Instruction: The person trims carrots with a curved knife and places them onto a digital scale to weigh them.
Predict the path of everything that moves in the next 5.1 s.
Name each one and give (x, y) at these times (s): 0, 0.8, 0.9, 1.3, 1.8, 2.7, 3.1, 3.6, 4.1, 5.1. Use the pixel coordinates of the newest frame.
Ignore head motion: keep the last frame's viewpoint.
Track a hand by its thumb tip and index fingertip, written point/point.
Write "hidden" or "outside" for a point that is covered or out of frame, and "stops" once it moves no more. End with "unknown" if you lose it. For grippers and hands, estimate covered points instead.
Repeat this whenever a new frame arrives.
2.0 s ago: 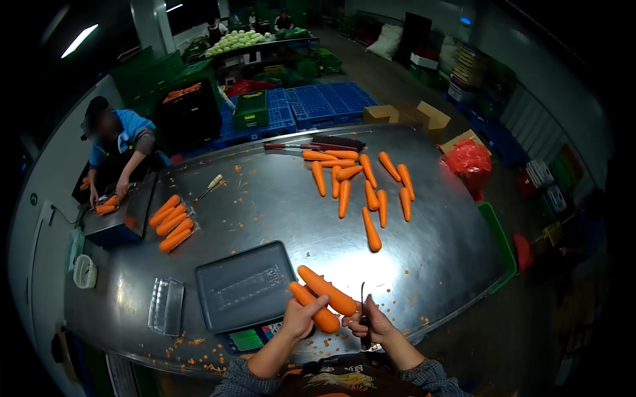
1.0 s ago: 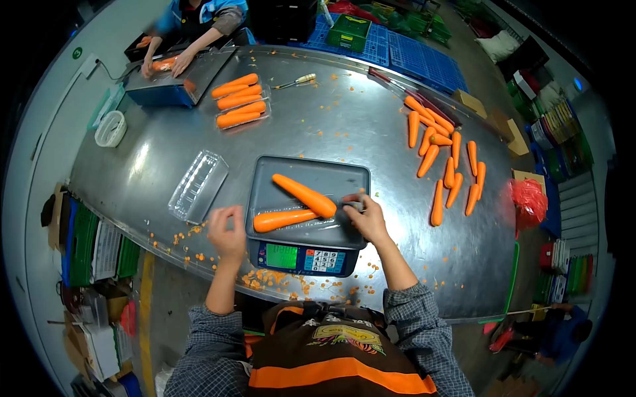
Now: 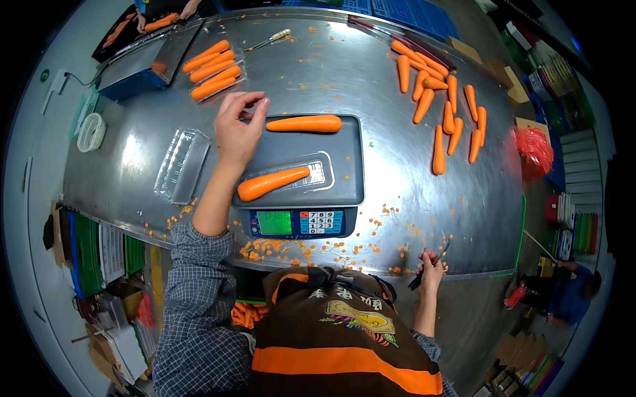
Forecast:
curved knife: (428, 266) (430, 263) (434, 253) (461, 199) (467, 219) (500, 195) (498, 232) (491, 265) (462, 240) (384, 183)
carrot: (306, 124) (349, 119) (388, 125) (415, 160) (409, 157) stops
carrot: (435, 84) (435, 84) (435, 84) (435, 84) (435, 84) (464, 189) (465, 216) (456, 207) (412, 198) (297, 179)
left hand: (266, 100)/(263, 94) (339, 129)/(345, 108) (378, 136)/(383, 114) (413, 167)/(411, 156) (444, 94)/(438, 86) (469, 187)/(486, 177) (474, 217)/(492, 211) (472, 236)/(480, 223) unknown
right hand: (426, 253)/(425, 251) (423, 252)/(422, 253) (429, 240)/(428, 241) (453, 194)/(451, 195) (462, 212)/(460, 213) (497, 199)/(499, 208) (495, 236)/(495, 244) (491, 274)/(476, 278) unknown

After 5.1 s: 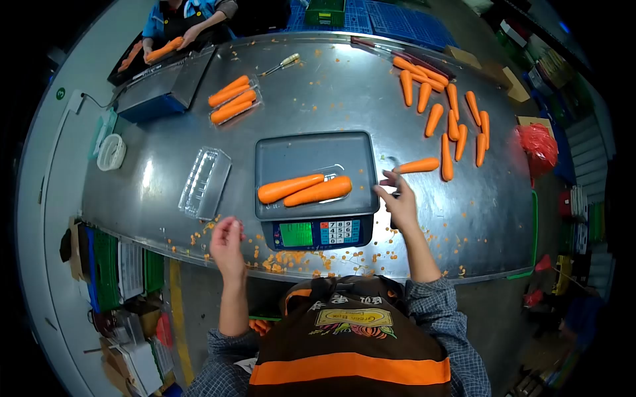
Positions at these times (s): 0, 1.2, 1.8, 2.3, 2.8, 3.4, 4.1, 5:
curved knife: (396, 189) (423, 258) (443, 170) (447, 117) (493, 125) (510, 162) (493, 215) (411, 245)
carrot: (485, 127) (485, 127) (485, 127) (485, 127) (489, 118) (496, 143) (474, 215) (336, 232)
left hand: (235, 223)/(234, 217) (248, 222)/(255, 186) unknown
right hand: (377, 190)/(384, 175) (417, 243)/(417, 243) unknown

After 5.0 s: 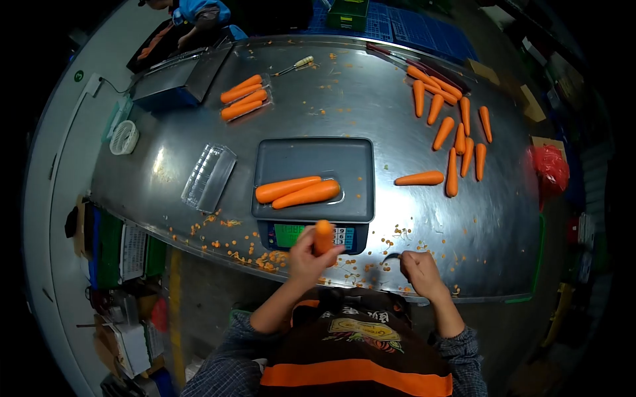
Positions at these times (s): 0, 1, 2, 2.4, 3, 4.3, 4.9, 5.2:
curved knife: (399, 259) (319, 142) (435, 266) (424, 256) (417, 233) (417, 278) (445, 263) (474, 207)
carrot: (285, 188) (319, 148) (429, 251) (416, 244) (409, 230) (409, 261) (407, 223) (409, 231)
carrot: (308, 194) (308, 194) (312, 193) (275, 125) (248, 108) (243, 107) stops
carrot: (323, 238) (259, 179) (298, 181) (260, 121) (239, 105) stops
clear plastic tray: (298, 192) (298, 192) (305, 191) (267, 127) (245, 109) (240, 107) stops
clear plastic tray: (209, 178) (209, 178) (209, 178) (209, 178) hidden (324, 188) (330, 183) (330, 183)
left hand: (339, 250)/(331, 229) (255, 191)/(249, 166) (285, 192)/(282, 157) (257, 145)/(251, 118) (239, 116)/(234, 106) (317, 216)/(311, 193) (431, 227)/(430, 220) (433, 228)/(428, 229)
right hand: (394, 268)/(403, 271) (304, 157)/(315, 139) (455, 240)/(449, 249) (442, 229)/(437, 238) (435, 210)/(430, 217) (443, 255)/(431, 257) (439, 256)/(431, 258) (466, 201)/(465, 204)

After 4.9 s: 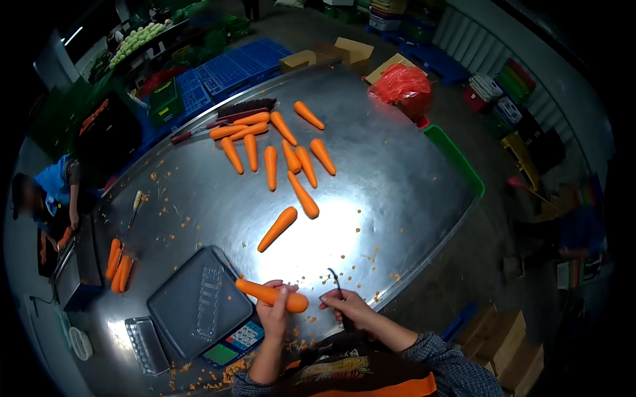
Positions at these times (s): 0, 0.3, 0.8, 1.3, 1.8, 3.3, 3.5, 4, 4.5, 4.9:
curved knife: (339, 293) (343, 204) (345, 161) (361, 238) (343, 280) (311, 215) (273, 219) (295, 220) (301, 241) (265, 247)
carrot: (272, 295) (290, 285) (294, 258) (330, 277) (314, 298) (203, 301) (204, 295) (209, 290) (191, 297) (190, 312)
carrot: (278, 228) (278, 228) (278, 228) (278, 228) (278, 228) (278, 228) (275, 231) (284, 234) (284, 247) (252, 256)
carrot: (306, 165) (306, 165) (329, 169) (339, 263) (322, 282) (191, 296) (193, 291) (196, 293) (185, 288) (182, 302)
clear plastic tray: (209, 303) (209, 303) (209, 303) (209, 303) (209, 303) (209, 303) (209, 303) (203, 290) (193, 290) (193, 301)
left hand: (284, 291)/(281, 283) (297, 280)/(295, 283) (312, 261)/(303, 258) (343, 282)/(337, 262) (318, 290)/(314, 275) (227, 320)/(180, 302) (229, 312)/(183, 293) (208, 298)/(189, 300) (205, 314)/(176, 292) (202, 319)/(184, 319)
right hand: (325, 294)/(324, 299) (330, 209)/(334, 210) (334, 167)/(340, 166) (348, 261)/(353, 258) (336, 291)/(347, 292) (308, 229)/(308, 216) (283, 222)/(272, 207) (289, 241)/(285, 226) (290, 261)/(288, 246) (260, 270)/(258, 250)

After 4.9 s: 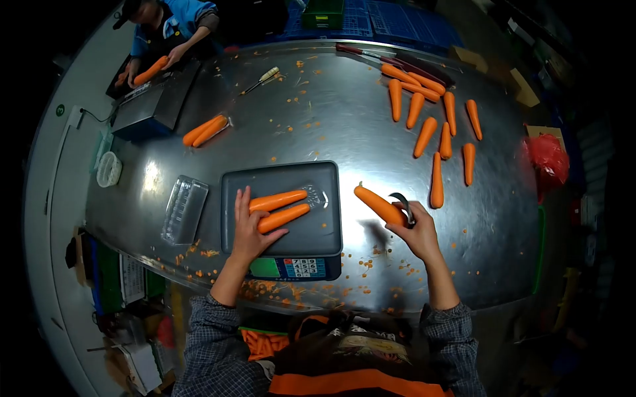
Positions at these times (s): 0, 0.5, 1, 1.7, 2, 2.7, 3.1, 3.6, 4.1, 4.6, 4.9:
curved knife: (407, 210) (297, 203) (317, 205) (368, 259) (379, 244) (347, 260) (370, 265) (442, 231) (457, 226) (488, 181) (484, 222)
carrot: (283, 217) (252, 230) (224, 190) (202, 155) (196, 152) (183, 146) hidden hidden hidden hidden hidden
carrot: (381, 205) (281, 217) (290, 212) (219, 132) (214, 132) (208, 135) stops
carrot: (277, 200) (252, 211) (257, 211) hidden hidden (176, 140) hidden hidden hidden hidden hidden
carrot: (436, 182) (436, 182) (436, 182) (436, 182) (436, 182) (436, 182) (436, 182) (436, 182) (410, 210) (407, 201) (434, 229)
carrot: (468, 163) (468, 163) (468, 163) (468, 163) (468, 163) (468, 163) (468, 163) (468, 163) (468, 163) (478, 168) (469, 225)
clear plastic tray: (288, 206) (263, 219) (278, 213) (216, 146) (214, 141) stops
clear plastic tray: (185, 210) (185, 210) (185, 210) hidden hidden (184, 209) (188, 208) (273, 228) stops
left hand: (283, 229)/(265, 219) (239, 225)/(220, 206) (275, 242)/(277, 195) (211, 152)/(207, 127) (209, 152)/(203, 130) (178, 227)/(175, 225) (175, 225)/(173, 223) (257, 240)/(251, 221) (429, 194)/(432, 200) (440, 202)/(434, 199) (461, 239)/(458, 218)
right hand: (387, 226)/(397, 206) (302, 225)/(301, 198) (302, 214)/(315, 200) (378, 229)/(378, 232) (366, 233)/(368, 238) (348, 232)/(350, 234) (357, 258)/(358, 258) (431, 226)/(436, 226) (450, 207)/(445, 211) (481, 180)/(484, 180) (476, 231)/(473, 220)

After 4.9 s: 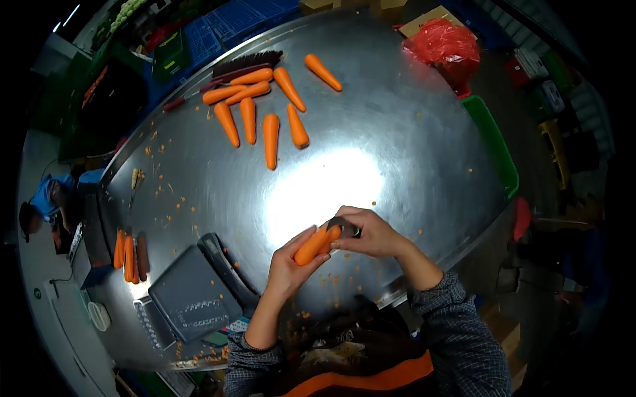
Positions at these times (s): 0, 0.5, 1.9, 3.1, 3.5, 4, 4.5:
curved knife: (344, 225) (321, 282) (307, 342) (316, 153) (307, 178) (297, 284) (238, 333)
carrot: (311, 246) (299, 288) (245, 326) (185, 315) (173, 325) stops
carrot: (329, 237) (307, 278) (237, 313) (175, 306) (170, 308) stops
carrot: (297, 127) (297, 127) (297, 127) (297, 127) (284, 155) (230, 297) (236, 327)
left hand: (327, 256)/(316, 232) (302, 285)/(296, 271) (242, 321)/(223, 311) (170, 313)/(159, 304) (173, 293)/(167, 285) (246, 303)/(238, 292) (234, 326)/(228, 320)
right hand: (333, 247)/(327, 232) (314, 300)/(326, 292) (298, 347)/(312, 345) (297, 158)/(312, 152) (291, 168)/(295, 177) (286, 285)/(292, 288) (233, 346)/(254, 342)

